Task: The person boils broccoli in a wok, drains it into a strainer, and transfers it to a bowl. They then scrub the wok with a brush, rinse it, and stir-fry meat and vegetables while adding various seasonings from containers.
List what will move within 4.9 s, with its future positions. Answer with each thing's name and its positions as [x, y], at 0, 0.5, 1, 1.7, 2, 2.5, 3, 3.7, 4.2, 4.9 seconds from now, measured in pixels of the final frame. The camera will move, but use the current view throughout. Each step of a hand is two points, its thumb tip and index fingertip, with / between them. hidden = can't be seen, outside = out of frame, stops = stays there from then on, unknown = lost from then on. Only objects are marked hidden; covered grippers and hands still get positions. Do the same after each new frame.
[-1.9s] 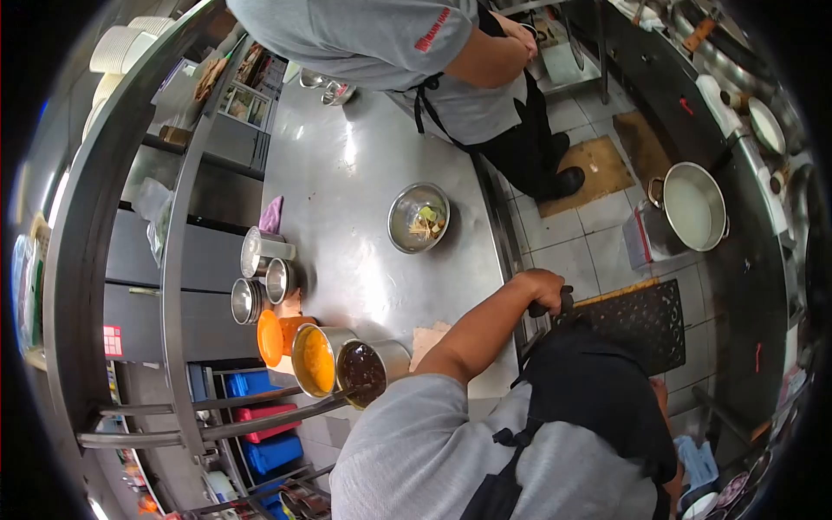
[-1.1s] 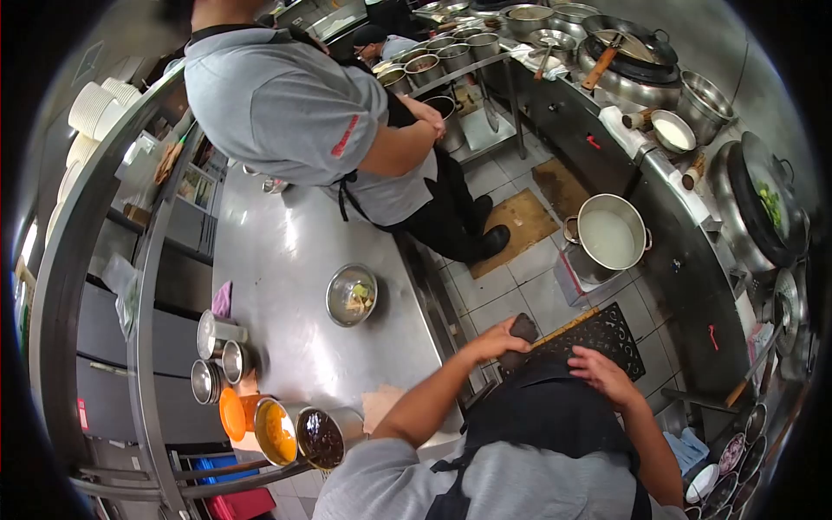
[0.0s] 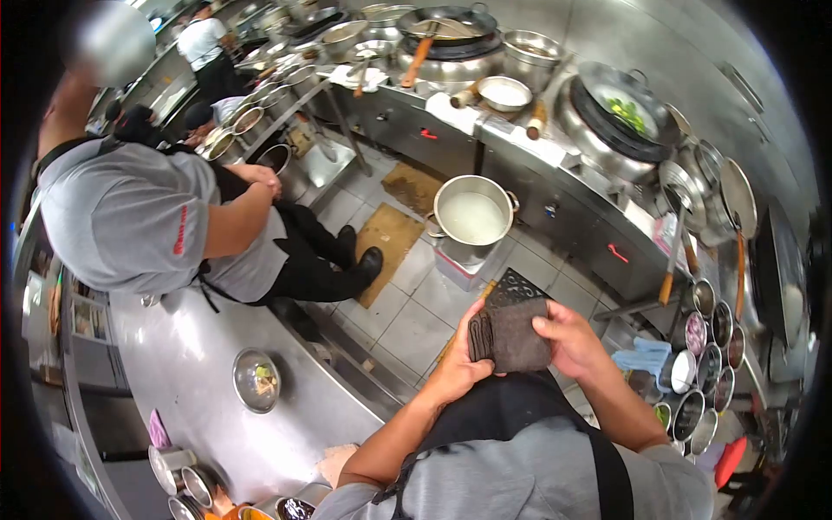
dark brown folded cloth: [510, 335] [506, 342] [502, 326] [492, 342] [487, 342] [488, 344] [477, 343] [376, 353] [354, 348] [352, 347]
left hand: [495, 365]/[483, 299] [491, 351]/[487, 304] [488, 325]/[480, 290] [512, 377]/[484, 301] [510, 371]/[485, 307] [509, 374]/[486, 310] [500, 365]/[479, 322] [377, 342]/[380, 341] [350, 339]/[355, 332] [347, 338]/[353, 332]
right hand: [534, 322]/[518, 312] [532, 338]/[522, 327] [515, 292]/[510, 308] [517, 357]/[498, 344] [511, 357]/[494, 343] [511, 356]/[489, 340] [496, 346]/[480, 338] [529, 339]/[532, 339] [525, 308]/[526, 304] [516, 301]/[517, 295]

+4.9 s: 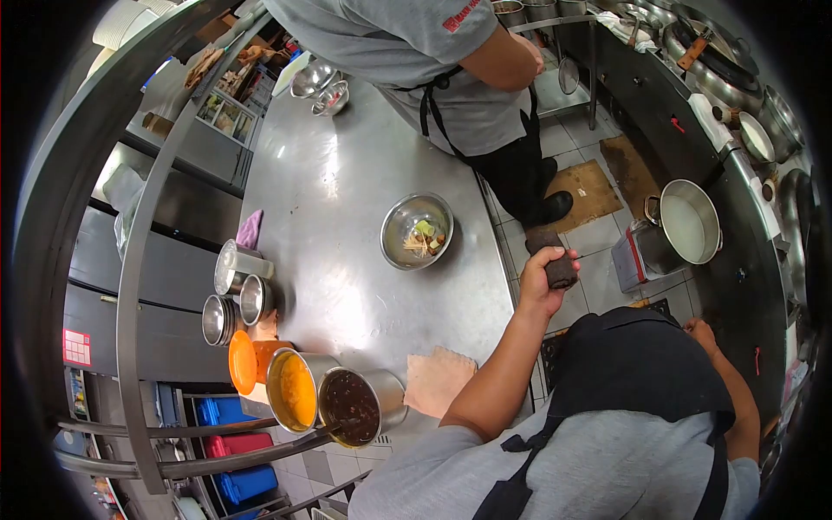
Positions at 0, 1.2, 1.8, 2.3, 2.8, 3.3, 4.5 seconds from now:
right hand: [682, 332]/[685, 328] [581, 89]/[561, 28] [620, 205]/[612, 133] [603, 75]/[584, 4] [590, 76]/[569, 7] [591, 83]/[571, 13] [600, 103]/[586, 34]

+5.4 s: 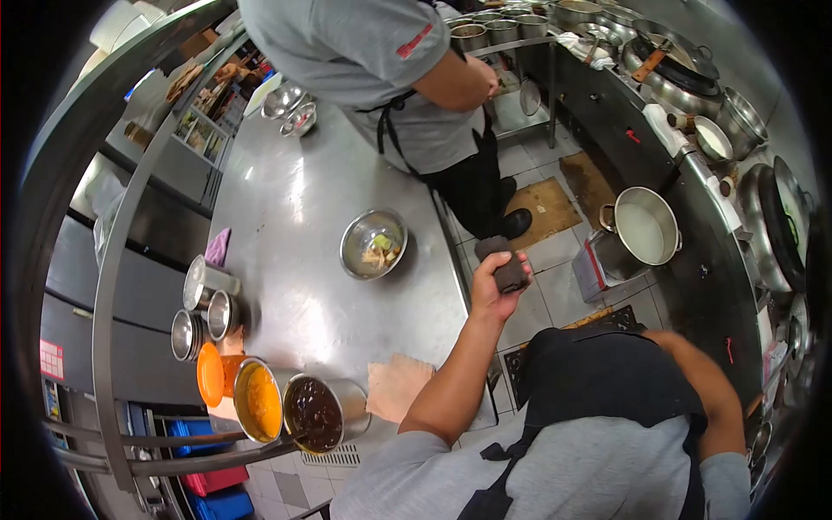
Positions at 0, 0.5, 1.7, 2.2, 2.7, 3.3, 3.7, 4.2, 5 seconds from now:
left hand: [505, 255]/[512, 249] [512, 260]/[508, 241] [505, 258]/[487, 239] [500, 253]/[506, 245] [521, 262]/[509, 239] [509, 293]/[497, 243] [510, 295]/[500, 248] [509, 293]/[505, 240] [510, 294]/[501, 249]
right hand: [626, 339]/[628, 321] [641, 341]/[634, 346] [637, 351]/[638, 346] [664, 409]/[666, 407] [630, 451]/[630, 449] [643, 419]/[644, 414] [641, 416]/[642, 411] [640, 413]/[642, 408] [657, 411]/[654, 413]

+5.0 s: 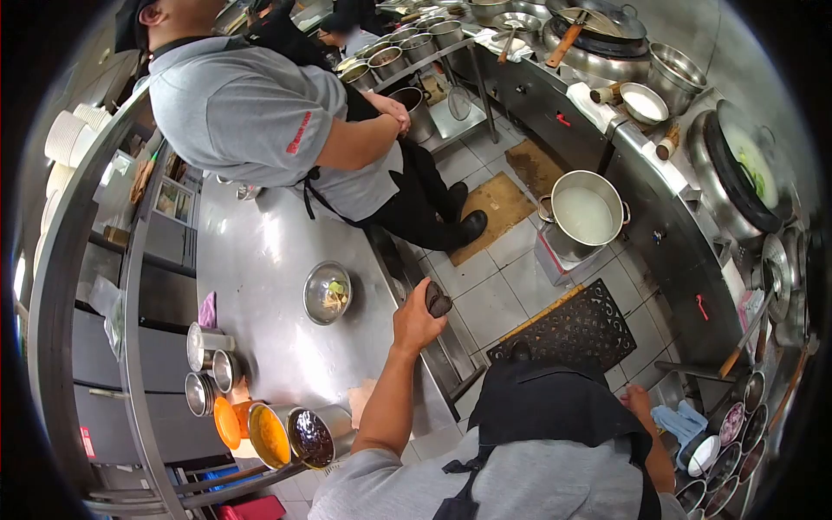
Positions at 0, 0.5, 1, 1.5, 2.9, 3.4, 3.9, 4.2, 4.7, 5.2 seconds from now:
dark brown folded cloth: [438, 300] [495, 324] [545, 313] [616, 297] [555, 349] hidden hidden hidden [626, 278] [766, 191]
steel ladle with wooden handle: [751, 321] [759, 320] [806, 284] [764, 215] [787, 211] [775, 198] [771, 205] [760, 222] [747, 224] [792, 245]
left hand: [442, 315]/[427, 279] [495, 306]/[502, 308] [546, 302]/[559, 303] [618, 288]/[622, 287] [567, 357]/[565, 356] [576, 359]/[564, 350] [568, 362]/[560, 350] [569, 361]/[565, 347] [637, 278]/[623, 264] [760, 196]/[773, 178]
right hand: [627, 384]/[626, 386] [752, 353]/[738, 350] [792, 356]/[801, 342] [740, 244]/[742, 243] [775, 255]/[780, 248] [776, 222]/[773, 222] [761, 250]/[774, 239] [736, 274]/[742, 270] [731, 295]/[733, 289] [802, 316]/[808, 293]

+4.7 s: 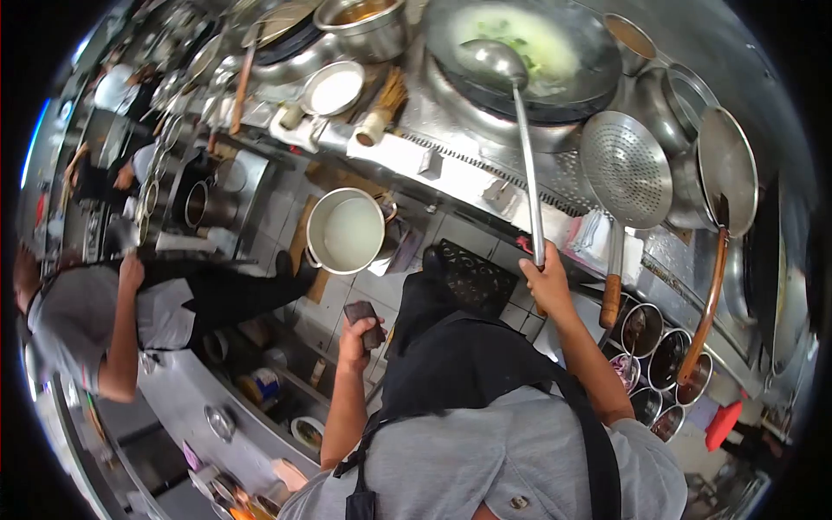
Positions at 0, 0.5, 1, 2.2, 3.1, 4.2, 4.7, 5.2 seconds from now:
dark brown folded cloth: [365, 324] [505, 107] [504, 103] [411, 196] [390, 185] [481, 97] [468, 118] [468, 127]
steel ladle with wooden handle: [525, 146] [618, 158] [518, 61] [588, 86] [535, 75] [547, 122] [551, 131] [600, 124]
broccoli florets: [507, 42] [507, 42] [507, 42] [507, 42] [507, 42] [507, 42] [516, 56] [557, 72]
left hand: [372, 322]/[364, 304] [492, 126]/[516, 72] [494, 123]/[517, 78] [406, 184]/[431, 187] [377, 175]/[410, 172] [491, 66]/[503, 90] [476, 98]/[479, 102] [481, 110]/[477, 109]
right hand: [524, 263]/[534, 245] [664, 280]/[675, 229] [522, 124]/[532, 118] [589, 154]/[602, 132] [560, 170]/[565, 144] [539, 232]/[557, 206] [538, 250]/[557, 225] [577, 249]/[594, 216]

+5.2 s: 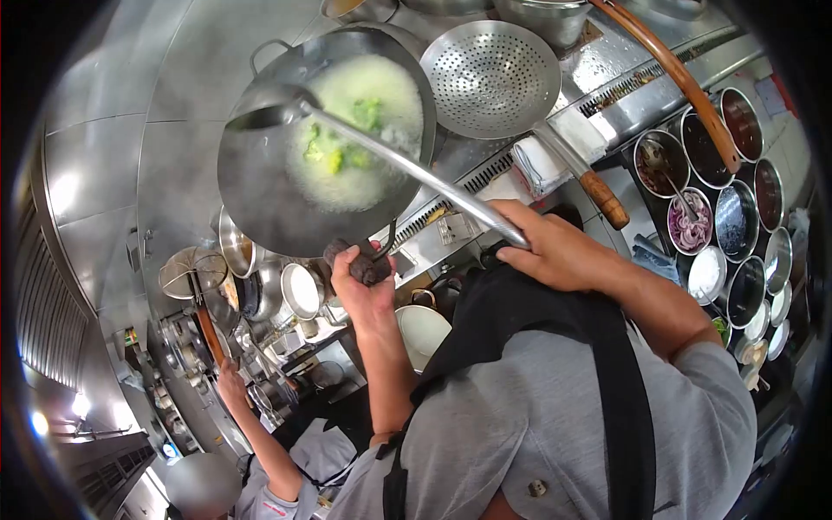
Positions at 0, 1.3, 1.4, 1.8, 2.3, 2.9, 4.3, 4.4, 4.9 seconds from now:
dark brown folded cloth: [361, 263] [325, 268] [345, 269] [362, 248] [363, 249] [351, 210] [269, 299] [270, 299] [275, 288]
steel ladle with wooden handle: [390, 156] [329, 195] [319, 209] [225, 263] [228, 278] [319, 165] [272, 268] [272, 263] [281, 255]
black wok with loop handles: [328, 143] [308, 147] [310, 163] [299, 168] [298, 165] [304, 144] [315, 137] stops
perforated steel strainer: [490, 79] [490, 79] [490, 79] [490, 79] [490, 79] [490, 79] [482, 89] [469, 74] [369, 28]
broccoli florets: [343, 138] [486, 93] [486, 93] [486, 93] [486, 93] [486, 93] [419, 130] [379, 125] [290, 177]
left hand: [351, 247]/[351, 243] [319, 254]/[321, 252] [329, 256]/[334, 254] [351, 240]/[356, 235] [350, 241]/[356, 232] [335, 202]/[342, 197] [255, 304]/[254, 283] [256, 308]/[254, 286] [257, 297]/[259, 271]
right hand: [503, 256]/[487, 207] [443, 252]/[416, 213] [433, 264]/[404, 225] [253, 267]/[247, 247] [248, 278]/[248, 270] [382, 200]/[369, 188] [565, 211]/[546, 192] [572, 248]/[558, 202] [461, 160]/[456, 96]

